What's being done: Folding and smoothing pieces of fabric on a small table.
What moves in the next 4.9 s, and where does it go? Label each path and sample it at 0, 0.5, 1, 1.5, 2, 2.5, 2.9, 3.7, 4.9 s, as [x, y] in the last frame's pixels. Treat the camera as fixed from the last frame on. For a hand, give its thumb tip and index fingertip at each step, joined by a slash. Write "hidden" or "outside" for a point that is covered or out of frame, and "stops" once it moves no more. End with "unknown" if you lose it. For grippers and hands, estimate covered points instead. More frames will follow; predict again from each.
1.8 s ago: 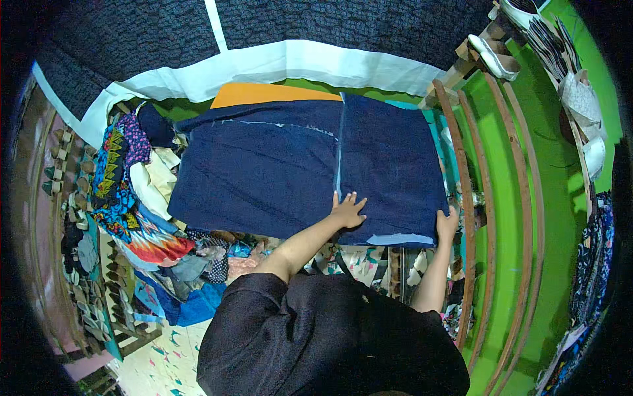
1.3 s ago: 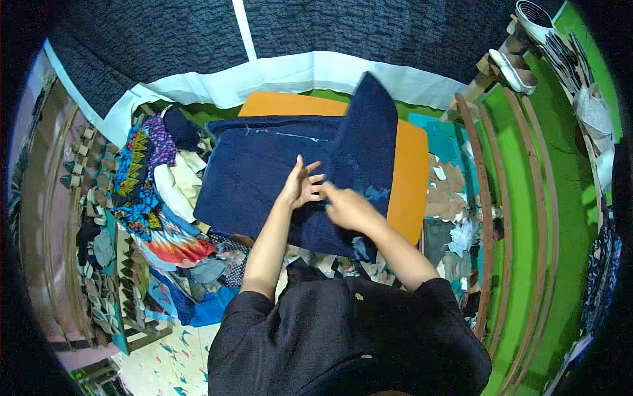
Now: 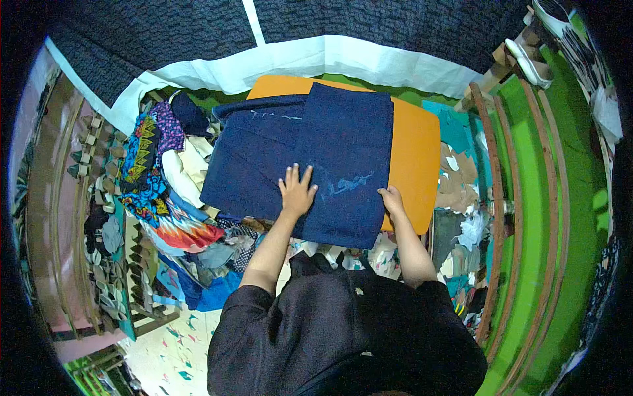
navy blue denim fabric: [307, 163] [342, 169] [330, 142] [315, 158] [317, 159] [317, 147] [343, 57] [332, 157] [335, 115]
left hand: [314, 188]/[308, 168] [375, 205]/[371, 187] [262, 147]/[293, 147] [267, 175]/[266, 166] [279, 157]/[265, 157] [284, 122]/[285, 127] [283, 75]/[286, 70] [293, 148]/[291, 145] [328, 158]/[341, 150]
right hand: [380, 190]/[379, 193] [431, 192]/[433, 197] [299, 163]/[287, 145] [355, 184]/[355, 178] [354, 173]/[360, 170] [365, 134]/[365, 136] [400, 92]/[398, 87] [373, 173]/[375, 171] [413, 174]/[429, 174]

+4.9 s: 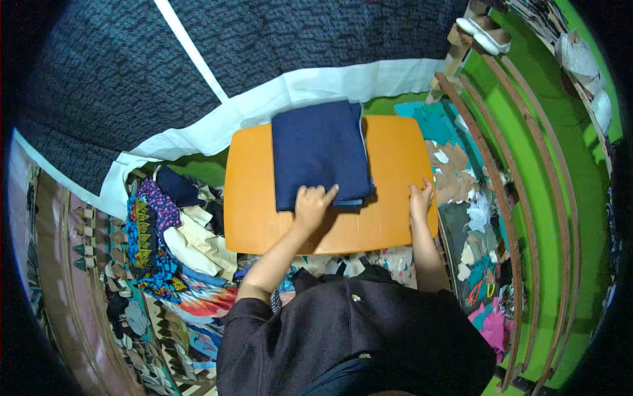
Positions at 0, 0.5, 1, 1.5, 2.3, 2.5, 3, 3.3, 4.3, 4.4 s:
navy blue denim fabric: [320, 155] [331, 192] [334, 209] [393, 231] [486, 386] hidden hidden hidden hidden hidden
left hand: [326, 199]/[336, 188] [319, 217]/[306, 201] [308, 211]/[305, 212] [365, 228]/[364, 221] [479, 376]/[485, 361] outside unknown
right hand: [410, 186]/[424, 181] [354, 200]/[379, 192] [350, 223]/[365, 219] [399, 257]/[399, 250] [462, 395]/[467, 385] outside unknown

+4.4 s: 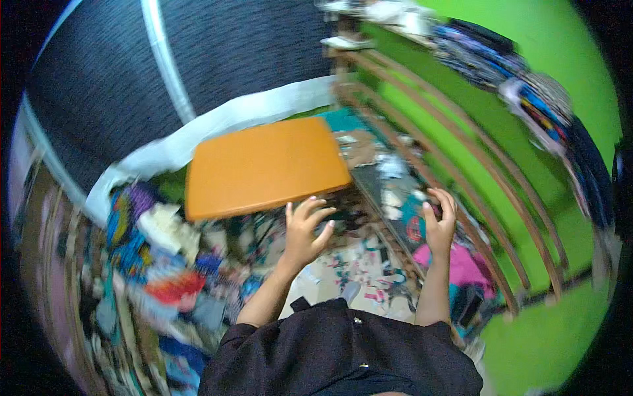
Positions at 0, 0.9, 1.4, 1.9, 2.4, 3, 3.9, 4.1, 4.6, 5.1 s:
blue floral batik cloth with yellow and black border: [126, 241] [126, 241] [123, 237] [105, 235] [114, 239] [219, 239] [273, 239] [257, 243] [261, 254] [292, 270]
left hand: [332, 227]/[333, 214] [152, 254]/[146, 251] [130, 245]/[130, 246] [122, 258]/[128, 258] [131, 256]/[139, 258] [206, 235]/[210, 240] [217, 207]/[222, 193] [191, 201]/[190, 197] [162, 223]/[158, 221] [295, 248]/[297, 221]
right hand: [428, 206]/[432, 194] [168, 225]/[164, 219] [163, 226]/[160, 221] [147, 250]/[134, 219] [162, 236]/[155, 233] [268, 226]/[262, 217] [323, 211]/[331, 212] [324, 244]/[320, 231] [362, 213]/[365, 210] [290, 239]/[295, 232]

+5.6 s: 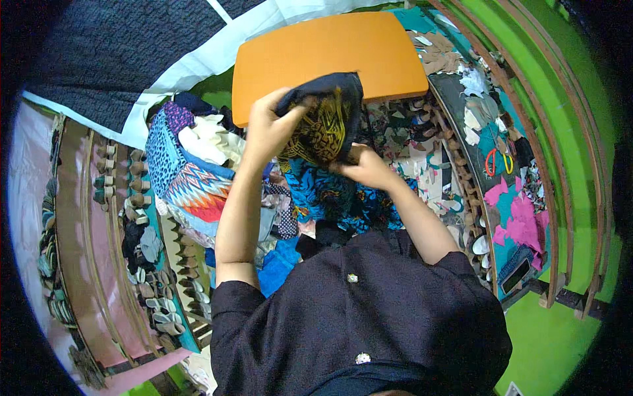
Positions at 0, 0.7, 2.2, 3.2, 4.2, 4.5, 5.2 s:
blue floral batik cloth with yellow and black border: [328, 163] [338, 185] [289, 165] [307, 156] [313, 164] [305, 160] [331, 182]
left hand: [305, 107]/[305, 96] [258, 145]/[268, 136] [158, 131]/[156, 119] [226, 120]/[231, 109] [187, 128]/[188, 119] [186, 140]/[187, 133] [324, 152]/[328, 141]
right hand: [338, 167]/[335, 149] [353, 164]/[352, 158] [384, 174]/[387, 164] [370, 157]/[377, 159] [413, 160]/[408, 147] [438, 145]/[436, 139] [336, 166]/[334, 162]

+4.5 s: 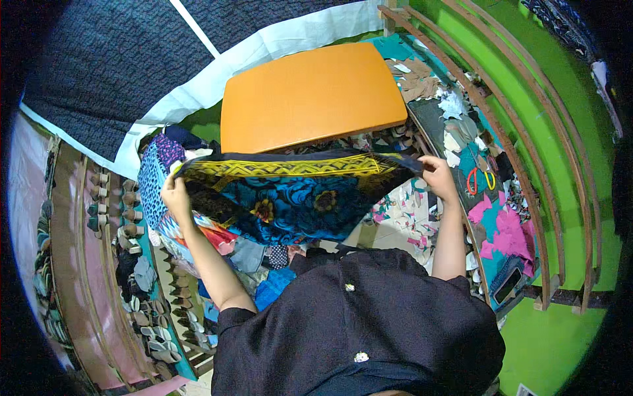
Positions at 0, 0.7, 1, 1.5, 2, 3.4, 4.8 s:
blue floral batik cloth with yellow and black border: [292, 196] [316, 215] [322, 210] [292, 210] [301, 215] [319, 204] [350, 182]
left hand: [180, 176]/[180, 168] [308, 188]/[312, 177] [274, 219]/[285, 194] [228, 158]/[230, 153] [274, 147]/[279, 140] [310, 175]/[320, 160] [352, 90]/[350, 80]
right hand: [417, 173]/[415, 167] [320, 200]/[318, 197] [352, 169]/[350, 170] [334, 214]/[331, 214] [342, 172]/[339, 176] [327, 179]/[324, 173] [334, 224]/[316, 208]

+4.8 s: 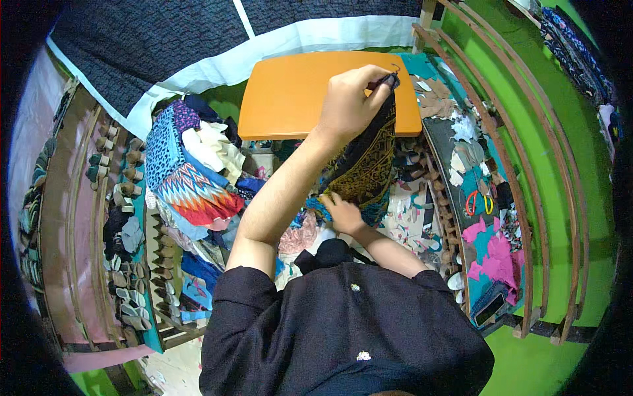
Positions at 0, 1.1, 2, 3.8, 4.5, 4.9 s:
blue floral batik cloth with yellow and black border: [361, 173] [316, 173] [329, 193] [321, 63] [321, 82] [332, 95]
left hand: [384, 85]/[383, 76] [235, 89]/[232, 86] [236, 116]/[232, 116] [224, 21]/[225, 23] [260, 57]/[257, 58] [290, 92]/[289, 92]
right hand: [334, 216]/[320, 197] [394, 212]/[392, 212] [421, 224]/[426, 223] [407, 12]/[405, 15] [357, 73]/[359, 67] [360, 126]/[361, 126]

